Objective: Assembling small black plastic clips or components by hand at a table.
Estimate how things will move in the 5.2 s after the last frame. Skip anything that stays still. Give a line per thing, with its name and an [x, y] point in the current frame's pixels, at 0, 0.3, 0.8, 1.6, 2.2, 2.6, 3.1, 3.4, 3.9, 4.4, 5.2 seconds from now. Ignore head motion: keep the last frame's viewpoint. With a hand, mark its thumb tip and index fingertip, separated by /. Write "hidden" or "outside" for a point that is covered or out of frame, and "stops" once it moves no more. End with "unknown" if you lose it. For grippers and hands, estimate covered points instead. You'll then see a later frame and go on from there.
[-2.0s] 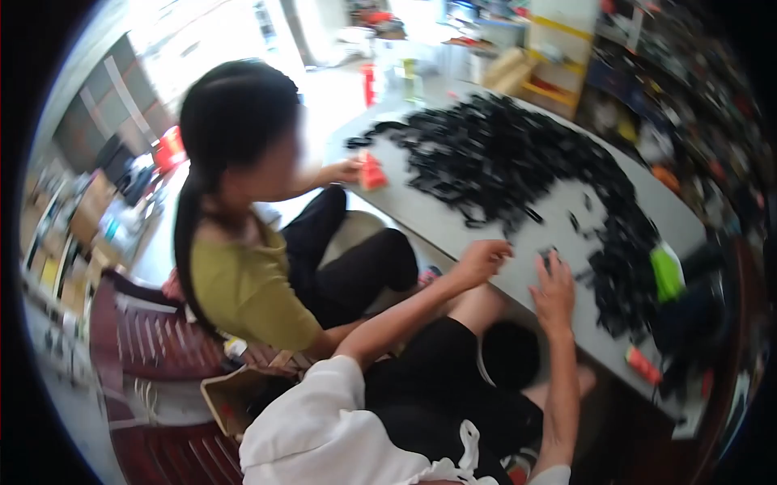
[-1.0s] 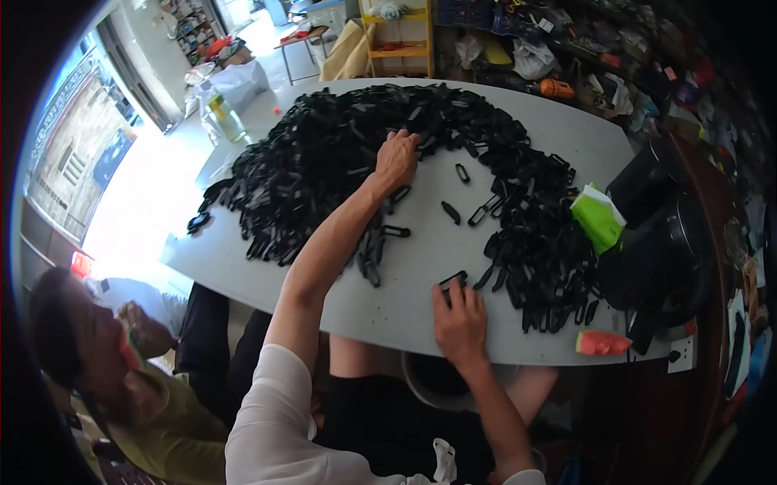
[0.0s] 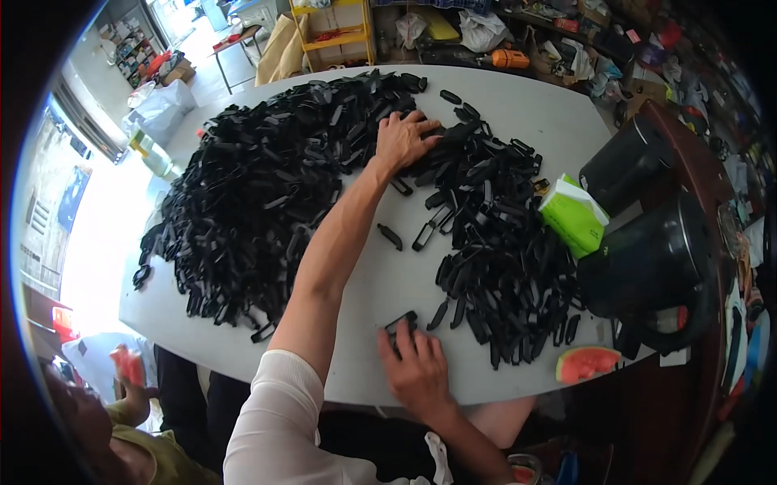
bunch of black plastic clip parts: [422, 152] [403, 205] [382, 264] [378, 269] stops
black plastic clip frame: [401, 323] [403, 314] [433, 315] [406, 329] [417, 377] [441, 419] [415, 422] [415, 421] [406, 420] [420, 428] hidden
black plastic clip lever: hidden hidden hidden hidden [342, 324] [375, 392] [390, 417] [398, 424] [403, 420] [416, 427] hidden
black plastic clip frame: hidden hidden hidden hidden hidden [456, 376] [456, 376] [456, 376] [456, 376] [456, 376] [453, 355]
left hand: [438, 138]/[437, 122] [415, 187]/[415, 163] [398, 266]/[398, 238] [353, 320]/[355, 309] [354, 329]/[349, 318] [390, 395]/[390, 388] [388, 416]/[398, 419] [389, 417]/[404, 426] [397, 414]/[399, 425] [407, 431]/[425, 416] [354, 325]/[349, 309]
right hand: [397, 352]/[385, 331] [400, 341]/[390, 322] [429, 333]/[423, 317] [403, 340]/[397, 335] [413, 386]/[418, 369] [428, 422]/[430, 412] [411, 424]/[419, 418] [409, 423]/[423, 423] [416, 425]/[421, 428] [425, 436]/[417, 430] [455, 357]/[469, 350]

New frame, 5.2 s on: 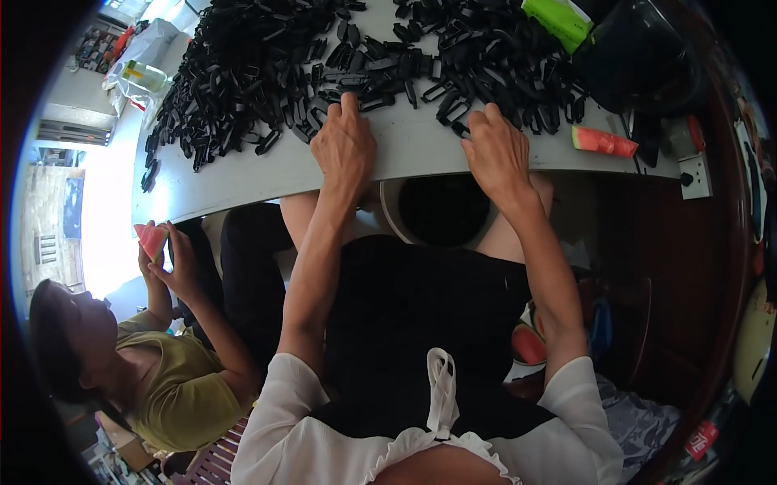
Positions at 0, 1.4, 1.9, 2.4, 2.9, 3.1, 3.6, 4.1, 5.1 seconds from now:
black plastic clip frame: [463, 130] [431, 183] [419, 203] [434, 210] hidden hidden hidden hidden hidden
black plastic clip lever: hidden [415, 193] [415, 202] [429, 206] hidden hidden hidden hidden hidden
black plastic clip frame: [453, 112] [453, 112] [453, 112] [453, 112] [453, 112] [453, 112] [471, 124] [444, 158] [433, 192]
black plastic clip lever: hidden hidden hidden hidden hidden hidden [384, 130] [412, 171] [426, 187]
left hand: [358, 121]/[352, 103] [400, 169]/[423, 180] [404, 179]/[413, 181] [427, 209]/[435, 191] [379, 116]/[370, 98] [384, 98]/[376, 82] [388, 129]/[395, 130] [401, 154]/[426, 157] [418, 170]/[430, 178]
right hand: [466, 141]/[479, 128] [431, 188]/[442, 184] [426, 212]/[431, 205] [455, 207]/[419, 196] [453, 206]/[464, 210] [458, 153]/[463, 146] [463, 130]/[481, 125] [437, 166]/[448, 154] [434, 206]/[438, 190]

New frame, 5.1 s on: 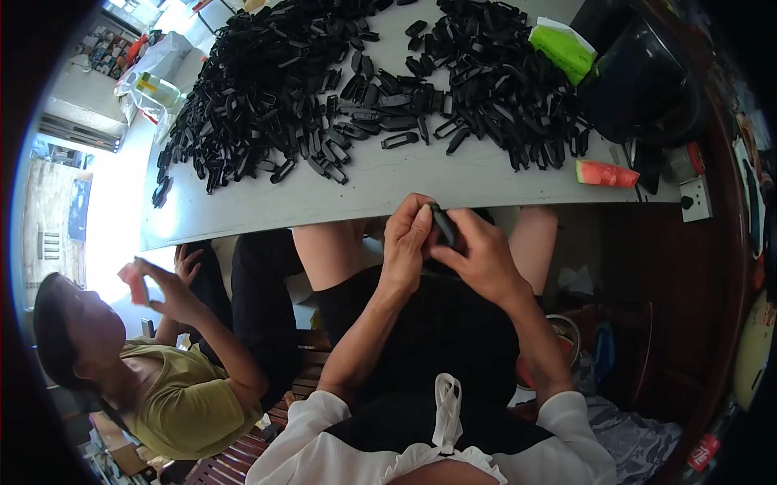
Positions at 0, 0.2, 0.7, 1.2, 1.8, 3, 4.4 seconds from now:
black plastic clip lever: [438, 221] [455, 222] hidden hidden hidden hidden hidden
black plastic clip frame: [399, 139] [399, 139] [399, 139] [399, 139] [408, 150] [421, 199] hidden
left hand: [431, 205]/[442, 213] [445, 218]/[462, 213] [393, 129]/[395, 114] [397, 197]/[390, 185] [368, 126]/[368, 108] [389, 175]/[421, 201] [380, 116]/[378, 117]
right hand: [445, 240]/[449, 224] [459, 239]/[442, 219] [453, 215]/[466, 216] [442, 151]/[447, 152] [424, 157]/[425, 150] [428, 197]/[439, 188] [453, 239]/[465, 237]

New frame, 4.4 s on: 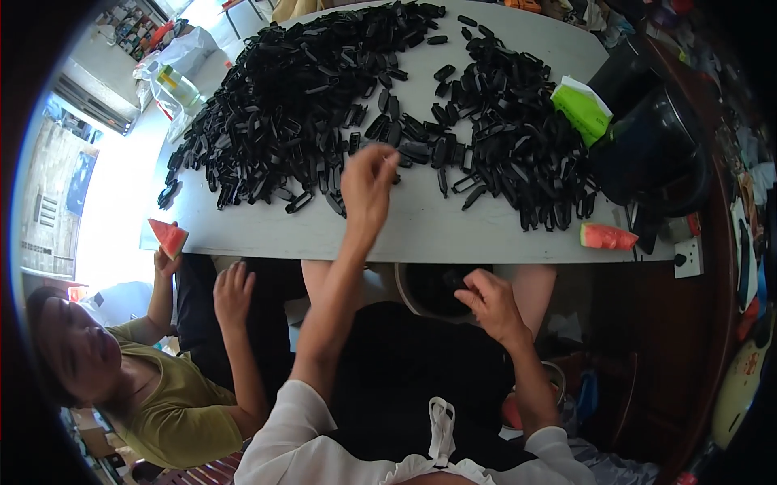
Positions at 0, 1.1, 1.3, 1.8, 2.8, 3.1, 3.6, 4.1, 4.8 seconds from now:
black plastic clip frame: hidden [445, 175] [452, 188] [487, 227] [503, 243] [507, 235] [509, 236] [512, 235] [456, 251]
black plastic clip: hidden [391, 141] [390, 141] [405, 173] hidden hidden hidden hidden hidden
black plastic clip lever: hidden hidden hidden hidden hidden [417, 174] [417, 174] [437, 204] [448, 251]
left hand: [402, 161]/[399, 161] [382, 148]/[388, 130] [378, 146]/[384, 129] [402, 194]/[409, 169] [401, 185]/[412, 164] [406, 202]/[414, 183] [429, 221]/[440, 203] [426, 192]/[444, 200] [443, 241]/[446, 257]
right hand: [458, 288]/[469, 287] [445, 195]/[445, 184] [449, 202]/[453, 190] [491, 233]/[490, 214] [508, 234]/[494, 223] [508, 236]/[498, 215] [504, 243]/[494, 229] [509, 241]/[491, 236] [467, 261]/[471, 265]

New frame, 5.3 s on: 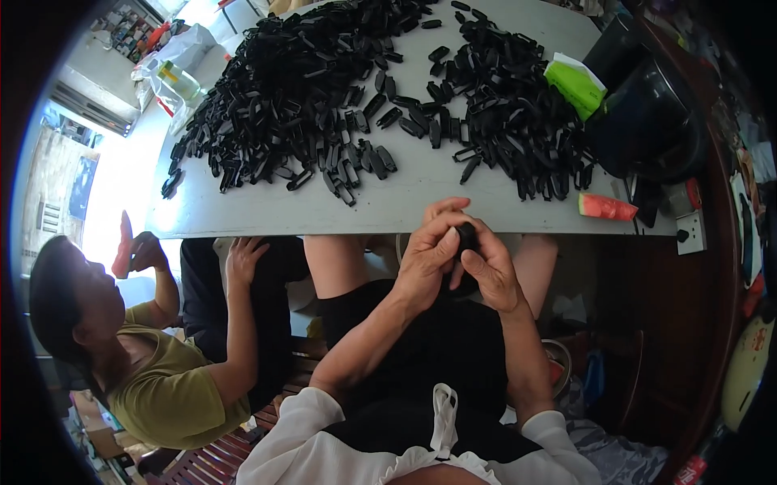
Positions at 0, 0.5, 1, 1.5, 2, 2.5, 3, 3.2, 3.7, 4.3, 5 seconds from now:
handful of black plastic clips: hidden [371, 100] [374, 79] [378, 70] [412, 197] [437, 252] hidden hidden hidden hidden hidden
black plastic clip frame: [469, 170] [469, 170] [469, 170] [469, 170] [469, 170] [463, 171] [472, 194] [476, 203] [493, 198] [481, 222] [452, 215]
black plastic clip lever: hidden hidden hidden hidden hidden hidden hidden [399, 158] [425, 164] [441, 222] [429, 238]
left hand: [448, 224]/[469, 224] [373, 105]/[365, 97] [378, 85]/[372, 69] [376, 76]/[371, 64] [414, 190]/[433, 175] [444, 255]/[440, 239] [381, 172]/[390, 150] [392, 163]/[402, 149] [427, 161]/[440, 156] [452, 222]/[451, 205] [417, 208]/[437, 232]
right hand: [466, 252]/[452, 227] [460, 276]/[475, 262] [458, 268]/[465, 258] [461, 281]/[467, 273] [477, 257]/[480, 247] [460, 177]/[469, 170] [472, 194]/[470, 181] [480, 196]/[469, 188] [488, 198]/[480, 189] [475, 214]/[474, 212] [443, 217]/[449, 208]

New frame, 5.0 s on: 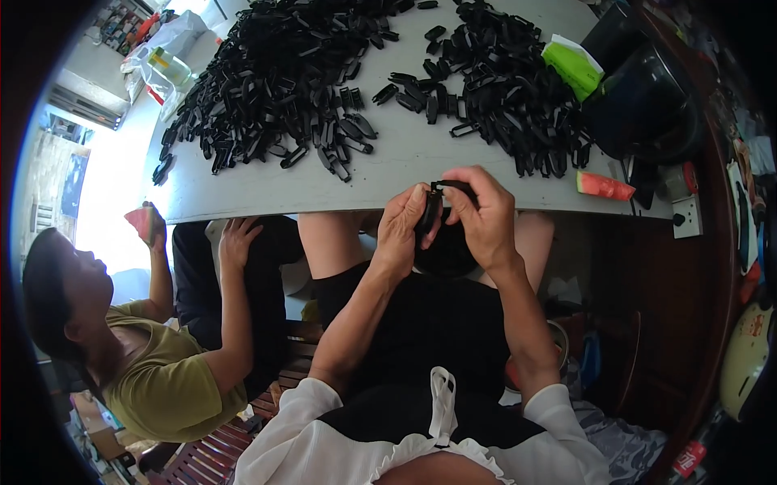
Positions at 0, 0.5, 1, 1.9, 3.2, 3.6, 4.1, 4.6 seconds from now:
black plastic clip frame: [454, 188] [435, 203] [457, 212] hidden hidden hidden hidden hidden
black plastic clip lever: [430, 212] [428, 213] [452, 210] hidden hidden hidden hidden hidden
black plastic clip frame: [463, 130] [463, 130] [463, 130] [456, 132] [431, 188] [428, 189] [422, 200] [451, 235]
black plastic clip lever: hidden hidden hidden [404, 198] [412, 194] [414, 199] [419, 197] [448, 235]
left hand: [418, 182]/[438, 207] [421, 187]/[421, 217] [447, 203]/[450, 200] [408, 197]/[406, 180] [401, 179]/[423, 190] [405, 180]/[416, 205] [413, 181]/[427, 193] [368, 129]/[378, 117]
right hand: [445, 191]/[451, 182] [443, 207]/[452, 209] [460, 226]/[444, 204] [462, 134]/[460, 126] [428, 192]/[443, 193] [429, 192]/[442, 193] [435, 225]/[436, 203] [448, 245]/[474, 247]

